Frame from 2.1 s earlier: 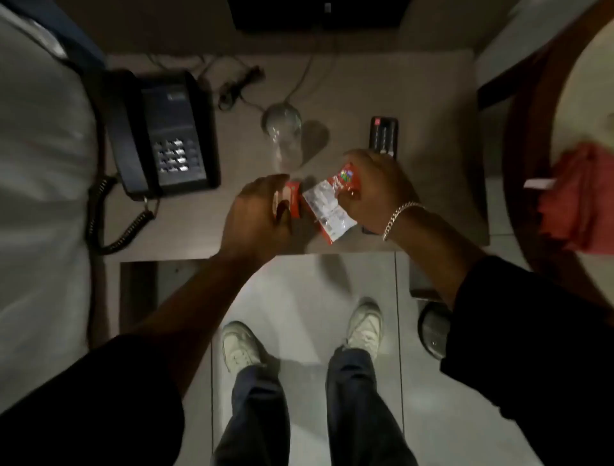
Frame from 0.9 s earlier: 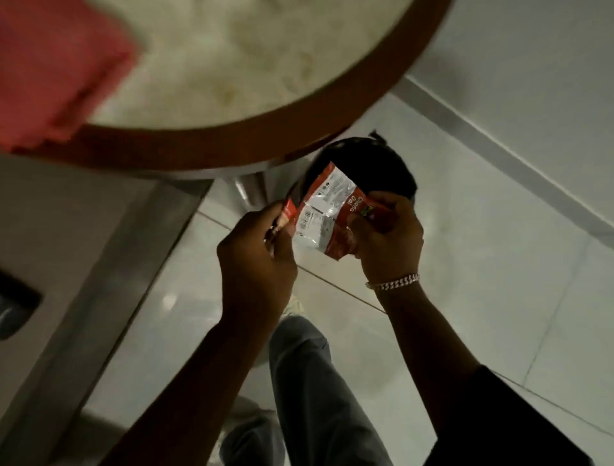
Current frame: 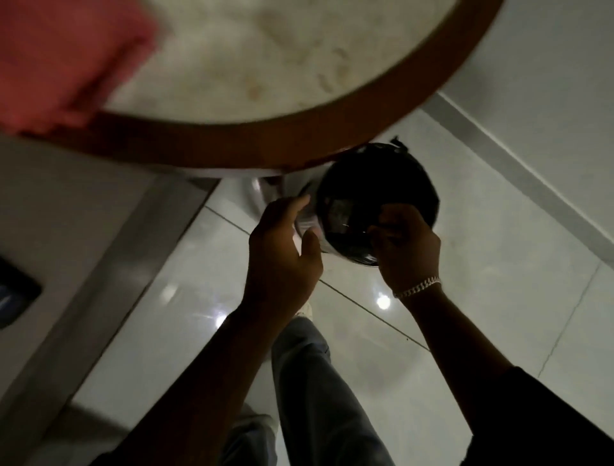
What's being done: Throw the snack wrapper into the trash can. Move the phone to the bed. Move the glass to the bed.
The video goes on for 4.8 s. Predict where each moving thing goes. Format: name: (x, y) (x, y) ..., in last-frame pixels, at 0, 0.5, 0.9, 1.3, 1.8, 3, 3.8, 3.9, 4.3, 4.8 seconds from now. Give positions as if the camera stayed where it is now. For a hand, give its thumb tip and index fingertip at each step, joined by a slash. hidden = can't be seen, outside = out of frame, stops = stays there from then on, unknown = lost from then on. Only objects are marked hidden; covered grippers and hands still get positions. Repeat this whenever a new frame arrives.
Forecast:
left hand: (306, 230)/(297, 198) outside outside outside unknown
right hand: (367, 231)/(376, 214) outside outside outside unknown

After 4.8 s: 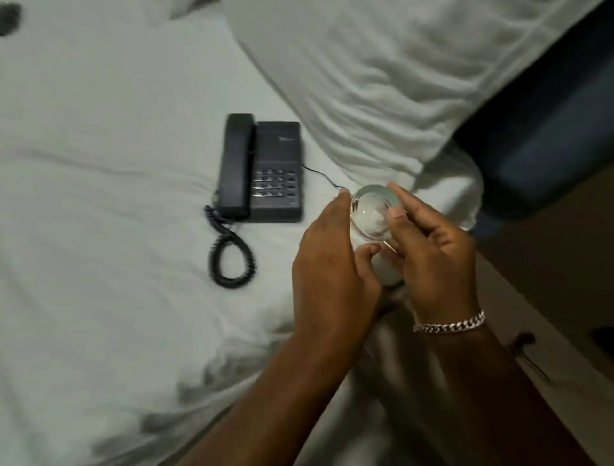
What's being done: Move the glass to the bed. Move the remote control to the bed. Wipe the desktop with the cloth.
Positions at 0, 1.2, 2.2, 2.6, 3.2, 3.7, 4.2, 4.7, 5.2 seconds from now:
clear drinking glass: (375, 217) (169, 193) (169, 193) (169, 193) (169, 193) (169, 193) (169, 193) hidden hidden
black remote control: outside outside outside outside (446, 357) (158, 310) (135, 283) hidden hidden
left hand: (354, 242)/(330, 187) (271, 241)/(225, 197) outside outside (419, 375)/(416, 332) (164, 338)/(133, 311) (133, 298)/(129, 283) (426, 364)/(427, 341) outside
right hand: (374, 209)/(373, 186) (308, 211)/(307, 211) outside outside (448, 351)/(449, 335) (180, 293)/(169, 282) (184, 275)/(176, 261) (447, 368)/(449, 356) outside

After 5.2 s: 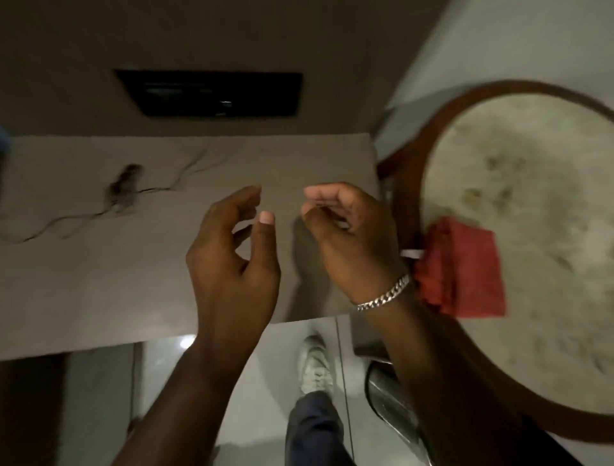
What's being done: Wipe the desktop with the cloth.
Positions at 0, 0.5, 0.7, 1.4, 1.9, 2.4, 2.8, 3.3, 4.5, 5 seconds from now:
red cleaning cloth: (460, 269) (438, 255) (387, 232) (297, 183) (329, 166) (355, 232) (319, 244) (282, 175) (209, 206) (183, 243)
left hand: (279, 213)/(272, 190) (450, 244)/(452, 213) (392, 221)/(385, 193) (252, 203)/(233, 174) (260, 185)/(232, 157) (261, 189)/(233, 159) (245, 214)/(219, 182) (242, 214)/(217, 183) (154, 232)/(134, 200) (98, 249)/(66, 218)
right hand: (319, 205)/(317, 190) (460, 245)/(450, 234) (401, 213)/(398, 209) (272, 195)/(279, 166) (304, 175)/(314, 151) (326, 236)/(341, 216) (284, 248)/(295, 223) (255, 194)/(260, 167) (178, 228)/(175, 198) (147, 267)/(141, 235)

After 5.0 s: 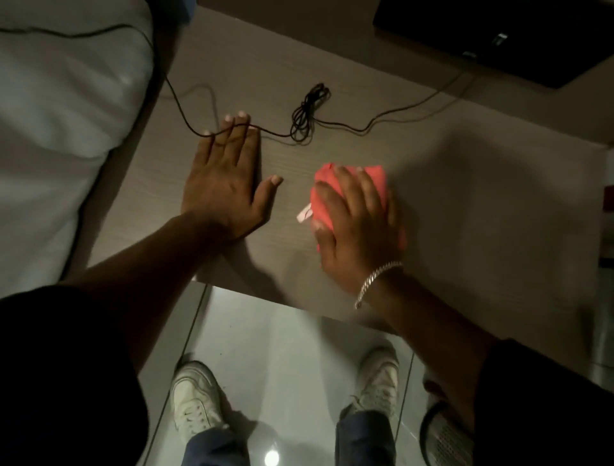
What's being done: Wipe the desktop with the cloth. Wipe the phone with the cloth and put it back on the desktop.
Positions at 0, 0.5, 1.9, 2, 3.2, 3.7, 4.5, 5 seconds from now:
red cleaning cloth: (353, 204) (352, 91) (206, 151) (209, 127) (187, 196) (323, 235) (337, 243) (337, 243)
left hand: (274, 175)/(248, 124) (269, 173)/(249, 123) (232, 130)/(201, 98) (232, 99)/(204, 68) (217, 188)/(175, 155) (375, 237)/(338, 205) unknown
right hand: (318, 219)/(321, 177) (318, 107)/(325, 68) (289, 167)/(305, 120) (289, 164)/(306, 116) (299, 166)/(307, 136) (357, 198)/(343, 189) outside outside

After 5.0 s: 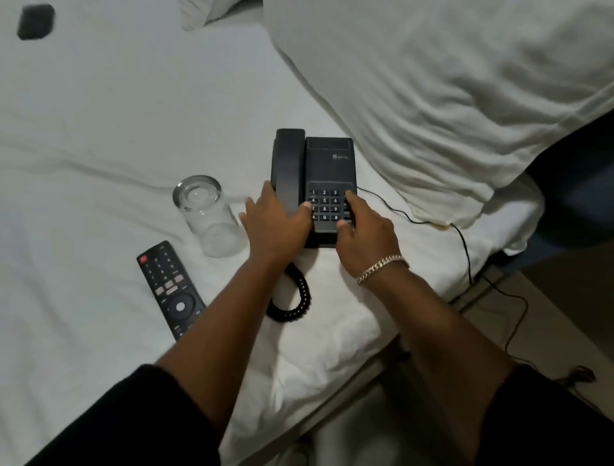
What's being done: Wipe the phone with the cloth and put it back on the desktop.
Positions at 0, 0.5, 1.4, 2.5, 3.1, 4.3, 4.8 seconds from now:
black corded telephone: (314, 184) (421, 237) (559, 373) (517, 376) (513, 369) (530, 361) (530, 361)
red cleaning cloth: outside outside outside (535, 322) (545, 326) (500, 421) (412, 342)
left hand: (307, 202)/(289, 193) (404, 264)/(409, 231) (530, 379)/(519, 334) (517, 390)/(496, 328) (518, 390)/(492, 328) (496, 392)/(481, 324) (348, 339)/(334, 294)
right hand: (344, 220)/(350, 190) (437, 295)/(444, 257) (530, 418)/(551, 396) (515, 324)/(534, 302) (532, 321)/(553, 307) (494, 448)/(499, 409) (409, 364)/(405, 320)

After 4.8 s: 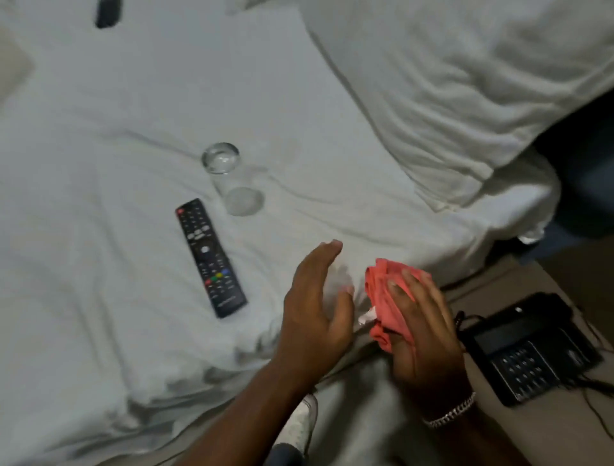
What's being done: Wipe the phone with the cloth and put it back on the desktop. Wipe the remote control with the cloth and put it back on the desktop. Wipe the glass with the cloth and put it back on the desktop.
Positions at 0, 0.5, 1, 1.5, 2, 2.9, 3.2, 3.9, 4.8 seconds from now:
clear drinking glass: (231, 178) (231, 178) (231, 178) (231, 178) (231, 178) (231, 178) (231, 178) (231, 178) (315, 178)
black remote control: (210, 258) (208, 255) (345, 340) outside outside outside outside stops
red cleaning cloth: (393, 300) (264, 261) (364, 315) outside outside outside outside (401, 277) (405, 253)
left hand: (331, 282)/(324, 246) (235, 262)/(204, 241) (360, 334)/(367, 306) outside outside outside outside (283, 231)/(291, 222) (336, 203)/(322, 178)
right hand: (384, 313)/(386, 277) (278, 282)/(264, 240) (363, 335)/(383, 290) outside outside outside outside (399, 287)/(406, 244) (412, 267)/(437, 223)

